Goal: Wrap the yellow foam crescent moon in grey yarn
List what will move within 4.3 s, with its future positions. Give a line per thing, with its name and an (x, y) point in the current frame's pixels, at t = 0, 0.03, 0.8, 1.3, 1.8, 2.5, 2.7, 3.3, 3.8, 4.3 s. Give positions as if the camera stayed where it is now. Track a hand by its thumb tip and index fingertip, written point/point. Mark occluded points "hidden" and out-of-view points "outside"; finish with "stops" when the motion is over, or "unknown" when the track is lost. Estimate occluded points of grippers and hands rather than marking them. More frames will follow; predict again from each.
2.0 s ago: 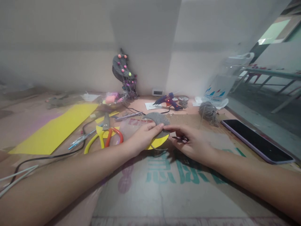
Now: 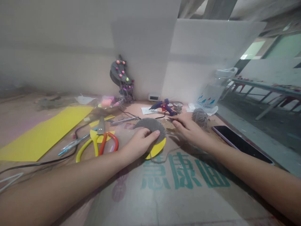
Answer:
yellow foam crescent wrapped in grey yarn: (159, 132) (159, 132) (161, 133) (162, 133) (163, 136) (165, 150) stops
pink thread snips: (171, 121) (171, 121) (171, 131) stops
dark blue glue gun: (163, 105) (163, 105) (163, 105) (176, 105) (164, 105) (177, 107) (176, 107) (175, 110) hidden hidden
small white paper square: (149, 110) (149, 110) (149, 110) (149, 110) (149, 110) (149, 110) (149, 110) (151, 110) (163, 102) (171, 113)
left hand: (161, 131)/(153, 142) (161, 131)/(153, 142) (162, 133)/(162, 136) (163, 133)/(161, 139) (163, 136)/(163, 138) (151, 131)/(145, 138) (149, 108)/(146, 110) (150, 115)/(146, 107) (158, 102)/(154, 105) (166, 116)/(163, 120)
right hand: (172, 123)/(168, 120) (172, 123)/(167, 121) (162, 112)/(163, 109) (171, 111)/(172, 114) (160, 111)/(163, 116) (173, 114)/(175, 113) (172, 113)/(173, 113) (175, 118)/(178, 115) (172, 111)/(165, 114) (172, 120)/(172, 124)

